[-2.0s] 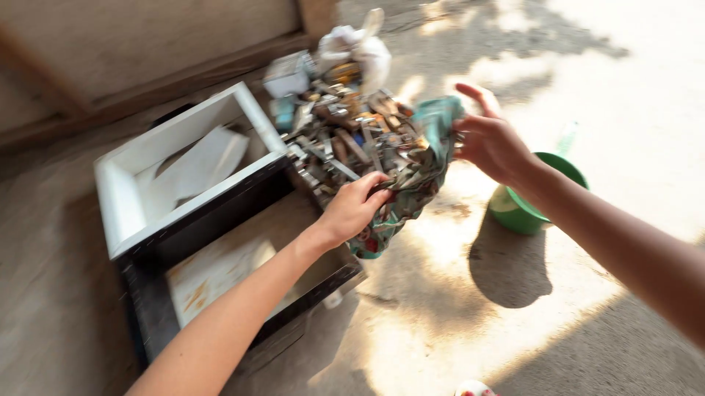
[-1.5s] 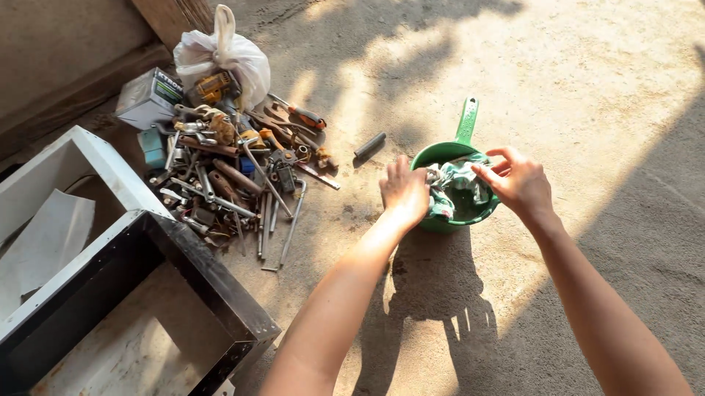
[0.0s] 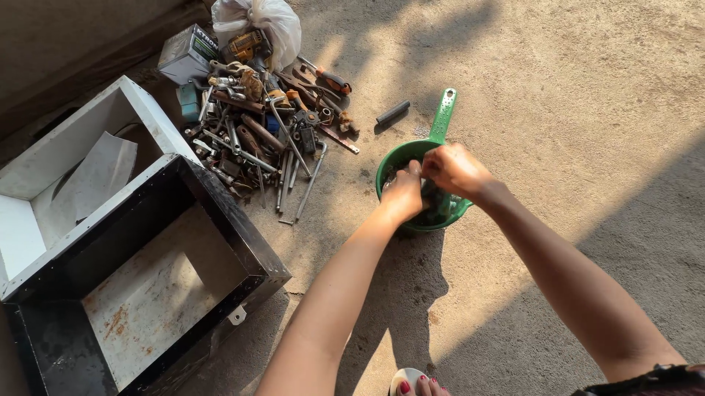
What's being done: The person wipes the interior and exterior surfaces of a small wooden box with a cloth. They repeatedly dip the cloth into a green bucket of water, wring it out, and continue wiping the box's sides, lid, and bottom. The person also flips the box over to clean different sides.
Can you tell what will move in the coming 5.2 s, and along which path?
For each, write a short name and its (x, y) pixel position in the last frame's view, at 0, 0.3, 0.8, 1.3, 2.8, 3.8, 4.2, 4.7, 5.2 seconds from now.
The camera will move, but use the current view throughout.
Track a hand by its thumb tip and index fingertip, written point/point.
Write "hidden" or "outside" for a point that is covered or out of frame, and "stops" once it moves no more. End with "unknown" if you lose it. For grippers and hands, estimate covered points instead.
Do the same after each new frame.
green patterned cloth: (434, 198) (454, 167) (425, 214) (445, 172) (456, 167) (438, 212) (438, 180) (410, 169) (319, 212)
black and white hinged wooden box: (127, 247) (127, 247) (127, 247) (127, 247) (127, 247) (127, 247) (127, 247) (127, 247) (151, 253)
left hand: (423, 201)/(413, 176) (405, 190)/(409, 173) (408, 214)/(411, 194) (404, 189)/(409, 177) (473, 147)/(436, 147) (448, 176)/(457, 198) (451, 165)/(462, 179) (326, 203)/(315, 203) (244, 354)/(221, 326)
right hand: (428, 172)/(426, 172) (449, 126)/(459, 127) (433, 194)/(428, 187) (453, 149)/(446, 143) (462, 146)/(440, 151) (429, 189)/(441, 193) (429, 184)/(448, 193) (428, 143)/(429, 155) (326, 181)/(320, 190)

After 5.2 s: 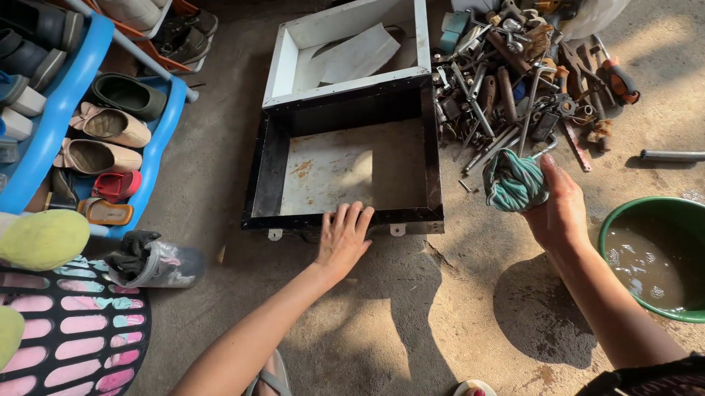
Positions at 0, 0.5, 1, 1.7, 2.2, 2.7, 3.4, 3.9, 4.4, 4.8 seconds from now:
green patterned cloth: (514, 181) (492, 186) (526, 115) (348, 62) outside outside (385, 0) (195, 46) (342, 25) (373, 114)
black and white hinged wooden box: (347, 126) (351, 135) (335, 108) (324, 97) (319, 100) (323, 103) (338, 103) (373, 99) (371, 102) (367, 155)
left hand: (369, 242)/(372, 210) (352, 225)/(377, 190) (317, 122)/(313, 89) (316, 51)/(298, 35) (319, 54)/(307, 36) (279, 51)/outside (210, 84)/(204, 59) (200, 80)/(206, 53) (206, 53)/(223, 39) (329, 95)/(325, 56)
right hand: (549, 158)/(531, 162) (519, 159)/(511, 168) (552, 117)/(562, 113) (343, 97)/(353, 76) (379, 25)/outside (379, 41)/(375, 13) (374, 18)/(390, 6) (218, 81)/(187, 56) (352, 70)/(350, 22) (401, 70)/(403, 39)

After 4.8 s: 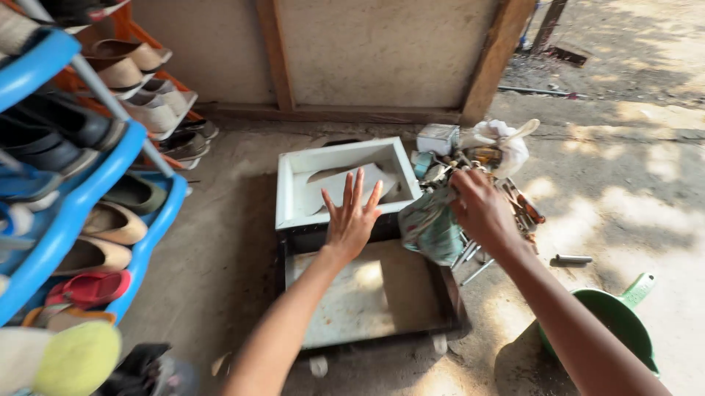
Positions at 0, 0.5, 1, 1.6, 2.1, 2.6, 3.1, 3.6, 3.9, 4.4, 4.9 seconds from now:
green patterned cloth: (431, 225) (475, 255) (504, 244) (501, 232) (511, 218) (480, 209) (444, 198) (392, 189) (410, 190) (402, 205) (410, 187)
black and white hinged wooden box: (358, 247) (358, 247) (358, 247) (358, 247) (371, 246) (369, 206) (381, 207) (377, 201) (387, 206) (383, 209) (389, 209)
left hand: (380, 205)/(382, 176) (455, 247)/(441, 211) (472, 225)/(468, 226) (469, 344)/(448, 338) (420, 357)/(445, 358) (405, 208)/(414, 192) (380, 157)/(387, 140) (340, 152)/(352, 133) (325, 166)/(341, 149) (324, 171)/(342, 154) (328, 182)/(334, 150)
right hand: (456, 196)/(458, 176) (469, 198)/(468, 204) (516, 222)/(509, 209) (506, 209)/(502, 209) (547, 175)/(528, 178) unknown

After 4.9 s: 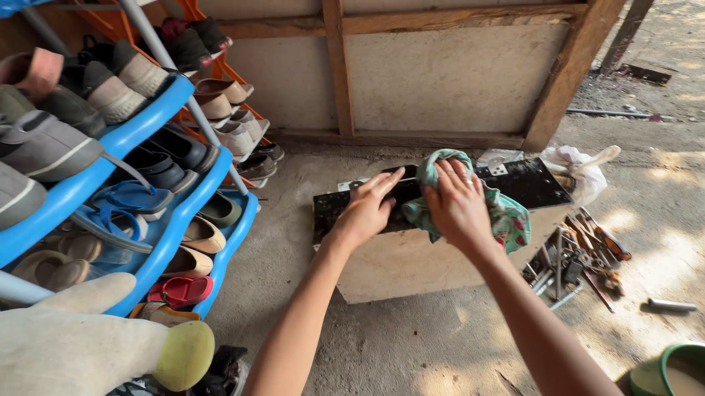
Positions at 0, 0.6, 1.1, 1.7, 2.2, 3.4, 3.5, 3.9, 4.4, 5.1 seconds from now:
green patterned cloth: (471, 206) (412, 202) (445, 205) (446, 204) (426, 223) (355, 207) (355, 202) (353, 215) (445, 219) (388, 237)
black and white hinged wooden box: (435, 229) (437, 230) (440, 223) (445, 226) (446, 222) (444, 209) (442, 205) (441, 219) (444, 224) (441, 226)
left hand: (390, 199)/(398, 169) (336, 195)/(335, 188) (335, 193)/(335, 186) (333, 191)/(336, 185) (331, 184)/(335, 183) (306, 206)/(309, 200) (309, 208)/(306, 201) (325, 229)/(296, 192) (330, 251)/(311, 193) (335, 263)/(310, 197)
right hand: (427, 188)/(436, 165) (370, 208)/(373, 191) (388, 200)/(402, 196) (394, 197)/(407, 189) (369, 218)/(382, 206) (318, 203)/(320, 175) (313, 198)/(321, 170) (307, 223)/(316, 204) (406, 231)/(407, 205) (355, 259)/(340, 234)

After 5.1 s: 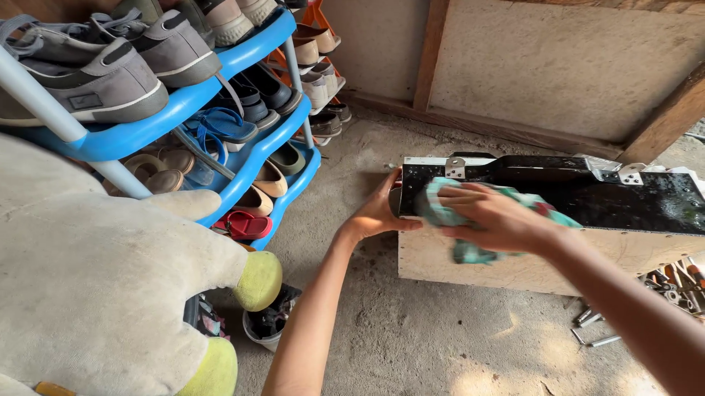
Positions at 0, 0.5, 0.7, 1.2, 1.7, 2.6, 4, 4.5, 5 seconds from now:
green patterned cloth: (490, 220) (510, 227) (447, 207) (435, 200) (441, 205) (456, 214) (505, 211) (609, 222) (643, 224)
black and white hinged wooden box: (545, 222) (545, 224) (549, 221) (552, 219) (552, 222) (546, 228) (542, 223) (533, 226) (517, 217)
left hand: (420, 234)/(401, 165) (422, 235)/(403, 166) (414, 224)/(405, 173) (410, 224)/(398, 167) (411, 224)/(398, 166) (416, 210)/(407, 178) (439, 224)/(414, 157) (532, 234)/(514, 154) (548, 205)/(515, 151)
right hand: (450, 234)/(435, 206) (470, 243)/(456, 214) (397, 201)/(400, 175) (400, 176)/(413, 154) (399, 185)/(421, 163) (405, 207)/(410, 191) (459, 208)/(462, 188) (542, 211)/(551, 200) (627, 200)/(634, 188)

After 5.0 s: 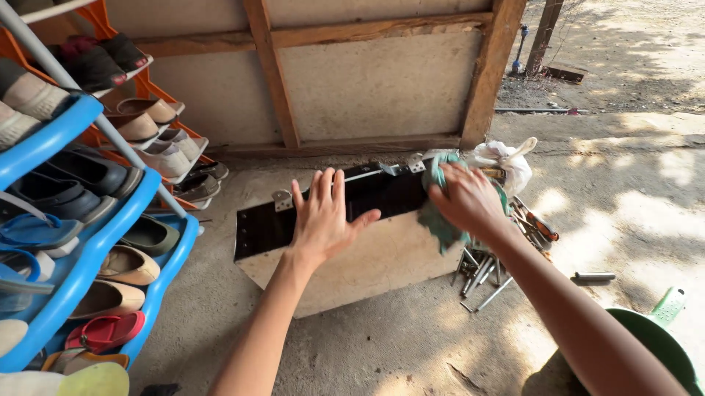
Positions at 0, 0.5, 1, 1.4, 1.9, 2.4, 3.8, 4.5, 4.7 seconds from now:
green patterned cloth: (457, 204) (454, 201) (430, 193) (363, 193) (339, 214) (313, 211) (332, 217) (410, 194) (398, 200)
black and white hinged wooden box: (358, 231) (362, 231) (379, 234) (382, 228) (379, 229) (378, 229) (375, 232) (380, 238) (378, 238)
left hand: (376, 213)/(339, 171) (360, 192)/(341, 154) (265, 203)/(268, 176) (256, 208)/(249, 191) (211, 215)/(207, 202) (195, 222)/(190, 212) (197, 220)/(199, 198) (239, 205)/(221, 190) (236, 201)/(222, 188)
right hand: (438, 188)/(443, 174) (403, 197)/(406, 172) (366, 180)/(370, 156) (293, 204)/(303, 193) (264, 245)/(270, 225) (242, 234)/(247, 211) (252, 226)/(266, 200) (339, 196)/(350, 186) (340, 211)/(340, 194)

